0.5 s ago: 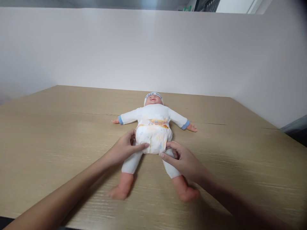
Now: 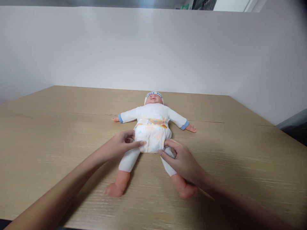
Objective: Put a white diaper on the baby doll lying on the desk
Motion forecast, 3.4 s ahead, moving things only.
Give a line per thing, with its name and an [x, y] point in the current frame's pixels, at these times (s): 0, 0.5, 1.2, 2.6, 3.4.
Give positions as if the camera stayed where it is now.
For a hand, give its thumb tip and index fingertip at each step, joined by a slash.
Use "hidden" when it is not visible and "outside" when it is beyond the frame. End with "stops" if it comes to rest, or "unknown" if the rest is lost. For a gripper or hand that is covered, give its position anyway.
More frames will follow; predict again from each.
left hand: [146, 143]/[141, 143] [144, 142]/[147, 140] [138, 140]/[141, 140] [132, 128]/[129, 129] [133, 117]/[127, 115]
right hand: [161, 151]/[165, 155] [160, 150]/[162, 152] [162, 146]/[168, 151] [170, 133]/[173, 135] [170, 120]/[173, 117]

